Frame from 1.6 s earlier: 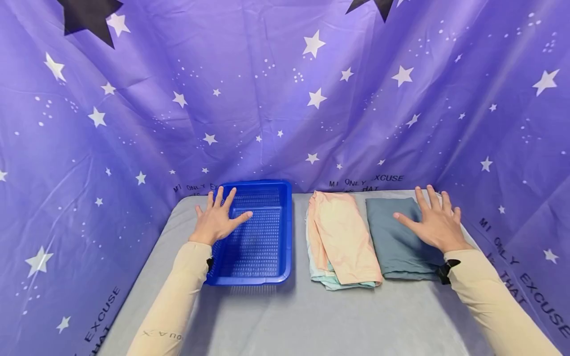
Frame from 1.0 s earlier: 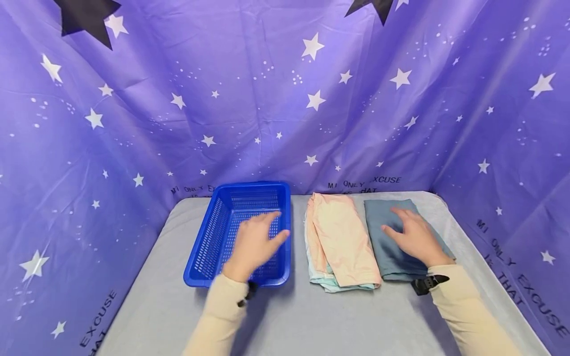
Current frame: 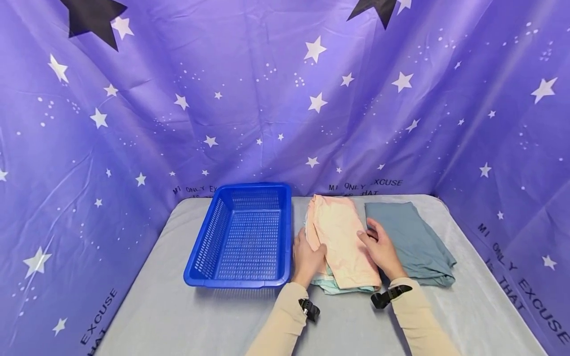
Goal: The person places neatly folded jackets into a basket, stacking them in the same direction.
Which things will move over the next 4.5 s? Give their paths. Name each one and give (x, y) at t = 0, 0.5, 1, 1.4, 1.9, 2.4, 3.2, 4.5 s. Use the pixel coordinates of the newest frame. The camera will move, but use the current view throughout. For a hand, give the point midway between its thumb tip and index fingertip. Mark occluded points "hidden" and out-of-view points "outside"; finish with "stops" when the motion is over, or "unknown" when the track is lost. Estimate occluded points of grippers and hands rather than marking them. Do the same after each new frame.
left hand: (316, 236) (315, 233) (319, 235) (324, 235) (324, 238) (329, 241) (330, 241) (328, 235)
right hand: (369, 225) (362, 228) (363, 228) (362, 230) (360, 232) (359, 235) (360, 234) (362, 227)

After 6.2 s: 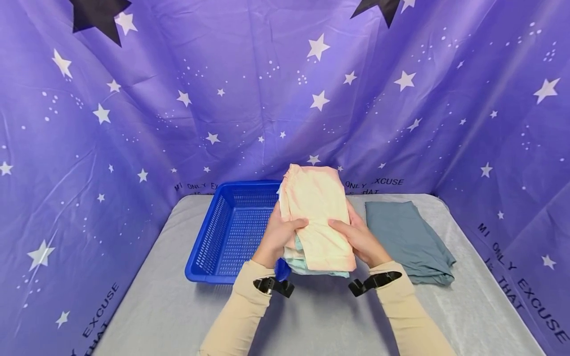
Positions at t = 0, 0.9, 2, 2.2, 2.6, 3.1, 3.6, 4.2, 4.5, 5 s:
folded peach and mint clothes stack: (316, 219) (286, 220) (265, 226) (262, 227) (260, 226) (258, 227) (256, 230) (257, 234) stops
left hand: (304, 206) (274, 206) (252, 215) (250, 215) (247, 212) (246, 213) (243, 213) (256, 224) (255, 227) (255, 231)
right hand: (337, 206) (306, 207) (284, 213) (283, 213) (282, 214) (280, 216) (278, 221) (270, 235) (269, 239) (265, 248)

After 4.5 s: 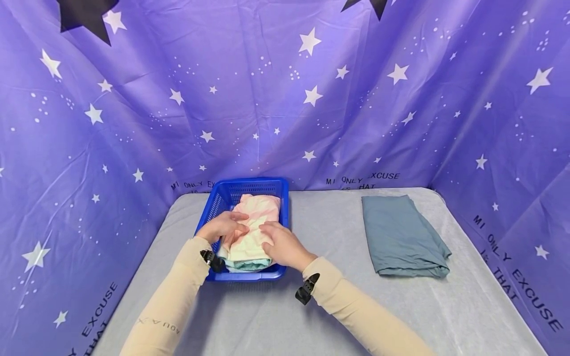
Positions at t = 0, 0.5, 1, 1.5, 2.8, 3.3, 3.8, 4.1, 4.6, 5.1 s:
left hand: (251, 225) (251, 229) (251, 231) (250, 233) (246, 216) (274, 195) (313, 211) (340, 227) (371, 241) (380, 241)
right hand: (264, 237) (261, 245) (263, 254) (268, 255) (269, 238) (337, 208) (411, 216) (431, 226) (446, 233) (442, 237)

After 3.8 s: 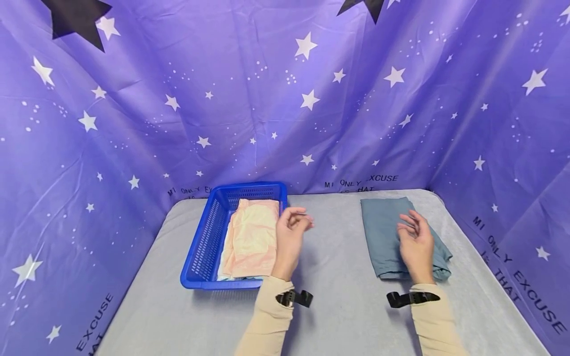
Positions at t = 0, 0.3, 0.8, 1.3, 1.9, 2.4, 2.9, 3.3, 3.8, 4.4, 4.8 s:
left hand: (312, 216) (340, 231) (371, 245) (380, 244) (383, 245) (377, 239) (378, 241) (378, 242) (378, 242) (377, 244) (374, 241)
right hand: (410, 218) (431, 228) (446, 236) (442, 239) (429, 239) (420, 245) stops

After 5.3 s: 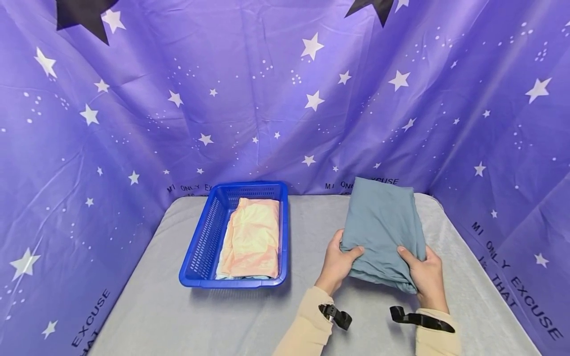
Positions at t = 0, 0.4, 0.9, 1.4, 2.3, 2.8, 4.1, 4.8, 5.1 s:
folded gray-blue jacket: (383, 233) (376, 230) (362, 226) (349, 224) (324, 222) (306, 221) (272, 218) (259, 220) (255, 221)
left hand: (366, 239) (358, 237) (344, 235) (330, 233) (305, 228) (288, 228) (252, 223) (240, 225) (236, 227)
right hand: (408, 244) (401, 240) (388, 236) (377, 235) (351, 234) (332, 233) (297, 228) (282, 229) (278, 228)

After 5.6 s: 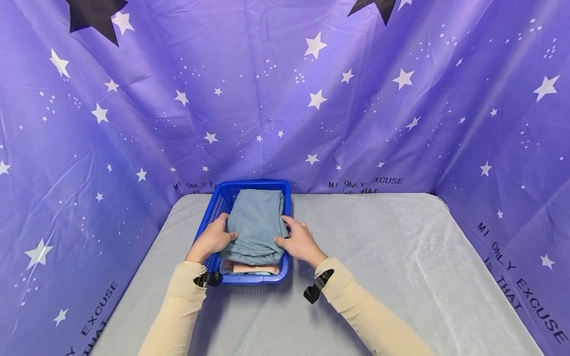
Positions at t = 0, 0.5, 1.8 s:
left hand: (237, 225) (242, 227) (254, 228)
right hand: (281, 227) (279, 233) (276, 239)

